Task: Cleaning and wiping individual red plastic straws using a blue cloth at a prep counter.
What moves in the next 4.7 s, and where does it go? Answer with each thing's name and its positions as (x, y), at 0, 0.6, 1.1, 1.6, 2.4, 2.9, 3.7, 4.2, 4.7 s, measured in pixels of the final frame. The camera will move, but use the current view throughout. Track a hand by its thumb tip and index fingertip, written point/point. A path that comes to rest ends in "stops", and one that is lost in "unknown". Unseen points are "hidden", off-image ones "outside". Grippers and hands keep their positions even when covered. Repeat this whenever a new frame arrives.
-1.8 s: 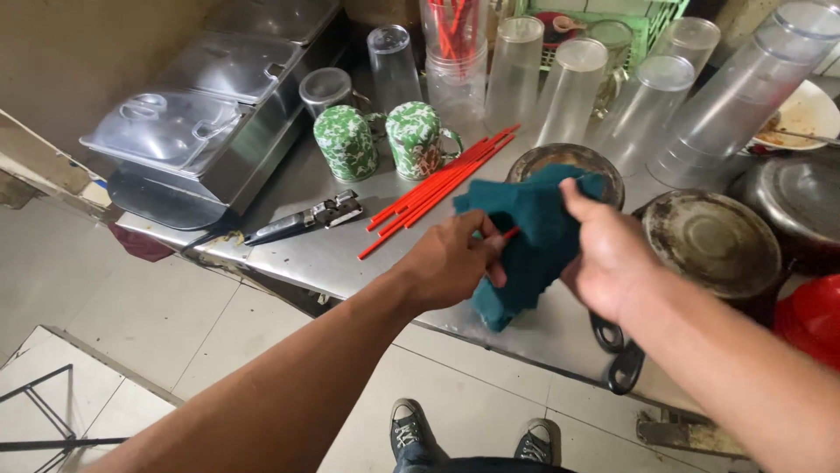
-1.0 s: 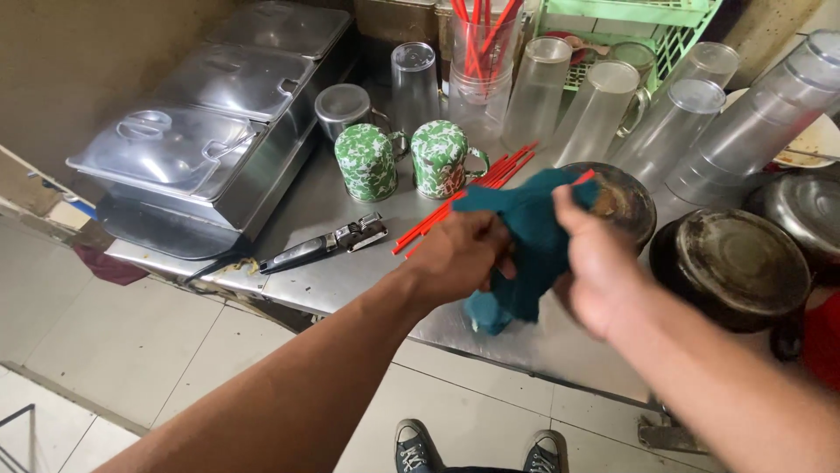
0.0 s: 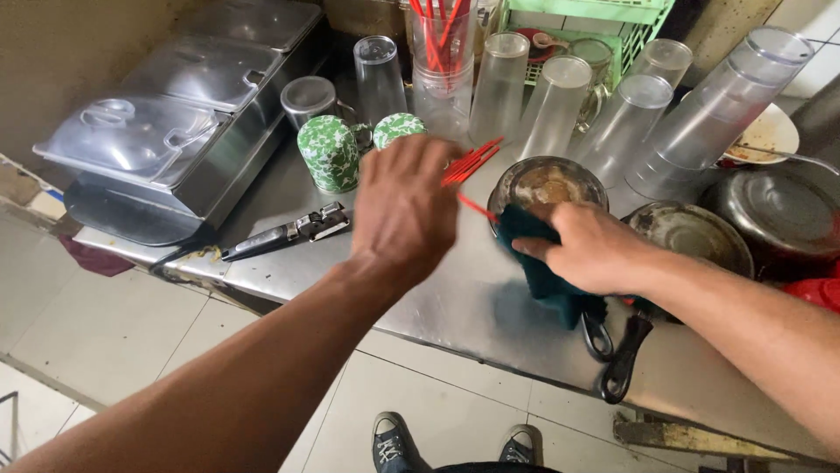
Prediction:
teal cleaning cloth: (545, 267) (576, 283) (582, 285) (605, 277) (627, 287) (564, 249) (478, 190) (498, 202) (480, 164)
red plastic straw: (483, 212) (519, 263) (536, 262) (550, 256) (565, 268) (516, 235) (397, 142) (397, 31) outside
left hand: (448, 174)/(443, 160) (485, 271)/(470, 262) (506, 253)/(494, 271) (528, 249)/(518, 254) (510, 266)/(497, 279) (467, 229)/(460, 243) (335, 129)/(328, 133) unknown
right hand: (512, 250)/(523, 235) (562, 281)/(576, 265) (577, 278)/(590, 258) (595, 275)/(607, 252) (609, 286)/(608, 255) (550, 251)/(556, 222) (473, 171)/(494, 159) (490, 177)/(516, 169) (472, 138)/(498, 130)

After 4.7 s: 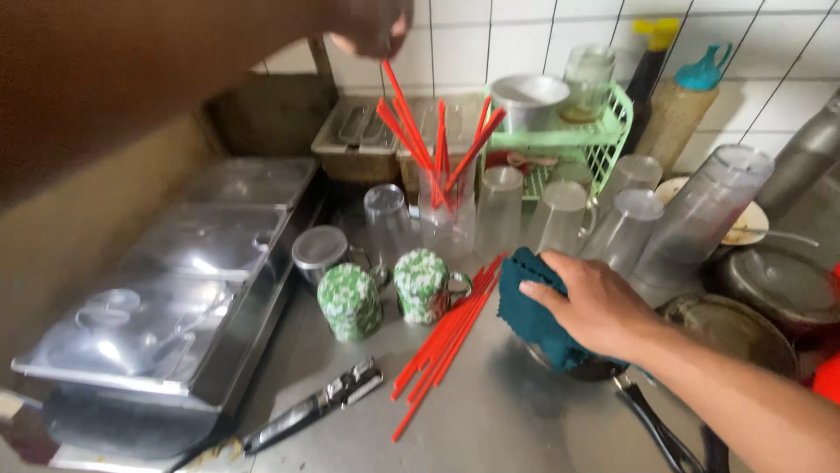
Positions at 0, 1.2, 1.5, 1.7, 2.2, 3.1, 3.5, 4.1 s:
teal cleaning cloth: (535, 309) (547, 307) (559, 328) (561, 342) (590, 364) (634, 382) (634, 399) (612, 385)
red plastic straw: (407, 116) (450, 160) hidden hidden hidden hidden hidden hidden
red plastic straw: hidden hidden hidden hidden (477, 339) (525, 312) (649, 317) (641, 413)
red plastic straw: hidden hidden hidden hidden (483, 338) (457, 408) stops
left hand: (382, 41)/(378, 42) (436, 133)/(444, 132) (468, 179)/(480, 159) (463, 326)/(468, 299) (454, 433)/(455, 407) (518, 442)/(523, 409) (633, 411)/(635, 439) (598, 465)/outside
right hand: (525, 287)/(543, 272) (537, 285)/(564, 280) (549, 292)/(559, 286) (548, 307)/(562, 296) (584, 329)/(589, 303) (644, 318)/(611, 334) (639, 330)/(619, 352) (653, 322)/(638, 323)

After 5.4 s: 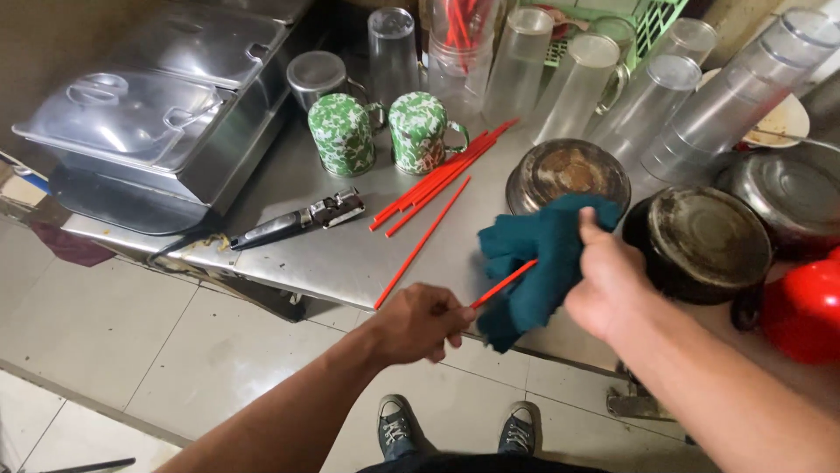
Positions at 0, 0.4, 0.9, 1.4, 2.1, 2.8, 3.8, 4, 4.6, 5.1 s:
teal cleaning cloth: (538, 263) (554, 277) (571, 294) (574, 305) (552, 286) (470, 242) (500, 236) (571, 220) (607, 236) (614, 240)
red plastic straw: (522, 271) (558, 266) (609, 251) (607, 263) (567, 254) (500, 192) (542, 174) (563, 195) (634, 199) (642, 210)
left hand: (473, 311)/(460, 332) (515, 305)/(503, 321) (560, 306)/(550, 327) (559, 305)/(546, 329) (512, 290)/(503, 316) (450, 228)/(445, 257) (470, 214)/(468, 239) (502, 219)/(489, 250) (564, 236)/(548, 261) (567, 255)/(556, 279)
right hand: (590, 208)/(569, 215) (597, 219)/(572, 225) (611, 232)/(578, 243) (611, 239)/(579, 251) (589, 221)/(560, 230) (497, 176)/(479, 186) (521, 177)/(500, 189) (616, 156)/(585, 167) (656, 172)/(616, 186) (666, 179)/(641, 184)

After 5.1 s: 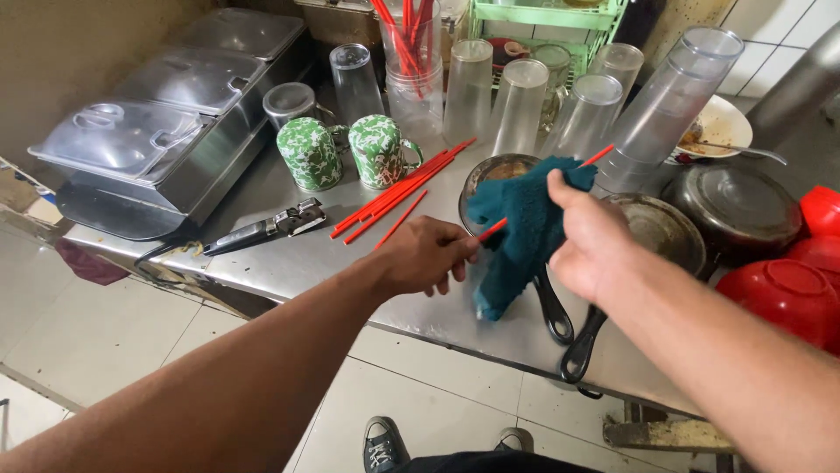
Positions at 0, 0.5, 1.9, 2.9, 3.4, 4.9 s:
teal cleaning cloth: (521, 230) (509, 230) (434, 284) (492, 223) (453, 213) (475, 224)
red plastic straw: (535, 200) (519, 211) (392, 250) (424, 225) (484, 167) (498, 174)
left hand: (473, 242)/(469, 265) (463, 249)/(458, 276) (343, 240)/(345, 193) (362, 241)/(362, 254) (434, 217)/(442, 221) (453, 225)/(452, 241)
right hand: (555, 172)/(541, 179) (547, 176)/(527, 185) (430, 280)/(434, 261) (487, 205)/(511, 198) (490, 150)/(458, 168) (494, 166)/(478, 176)

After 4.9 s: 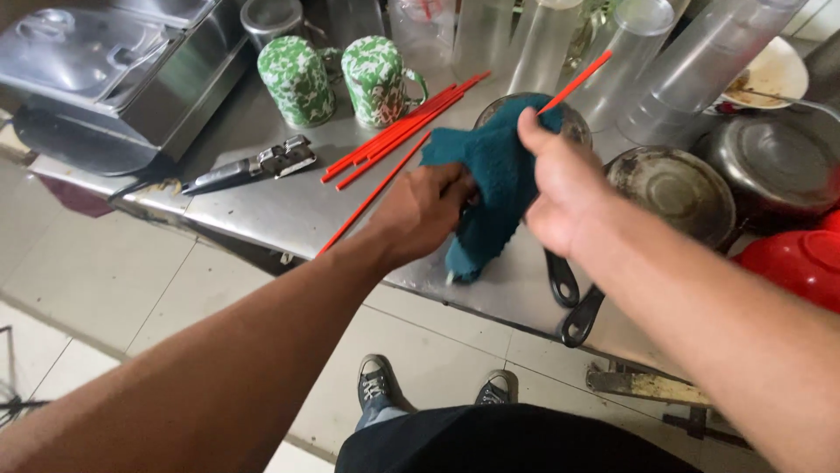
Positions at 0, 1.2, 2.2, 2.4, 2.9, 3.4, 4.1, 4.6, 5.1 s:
teal cleaning cloth: (496, 177) (481, 111) (450, 125) (427, 162) (458, 179) (495, 190) (532, 211) (540, 217) (525, 209)
red plastic straw: (532, 118) (469, 104) (418, 117) (438, 109) (467, 145) (520, 156) (550, 186) (565, 190) (545, 178)
left hand: (471, 178)/(468, 196) (413, 150)/(417, 177) (367, 162)/(370, 190) (383, 155)/(388, 179) (408, 185)/(408, 205) (455, 196)/(445, 228) (485, 205)/(469, 232) (505, 217)/(483, 236) (479, 211)/(470, 232)
right hand: (528, 108)/(505, 119) (527, 29)/(484, 56) (483, 52)/(452, 73) (459, 85)/(436, 103) (494, 115)/(475, 123) (541, 127)/(518, 133) (591, 148)/(565, 156) (595, 157)/(570, 163) (578, 146)/(546, 157)

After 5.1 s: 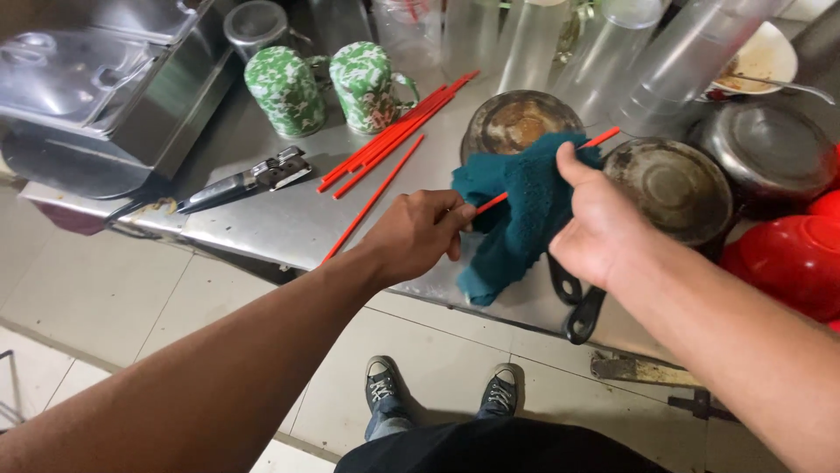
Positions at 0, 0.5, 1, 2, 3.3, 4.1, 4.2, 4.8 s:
teal cleaning cloth: (518, 208) (491, 194) (476, 167) (452, 204) (525, 179) (507, 126) (496, 143) (476, 140)
red plastic straw: (535, 176) (481, 171) (430, 171) (469, 81) (572, 117) (485, 134) (481, 146) (477, 125)
left hand: (471, 213)/(464, 234) (418, 207)/(407, 223) (363, 210)/(361, 217) (410, 146)/(434, 108) (494, 205)/(496, 214) (410, 202)/(414, 211) (403, 210)/(411, 215) (402, 197)/(410, 204)
right hand: (567, 141)/(536, 154) (536, 128)/(510, 138) (514, 99)/(493, 107) (468, 120)/(452, 127) (577, 95)/(551, 104) (549, 50)/(526, 65) (536, 64)/(508, 79) (518, 66)/(484, 79)

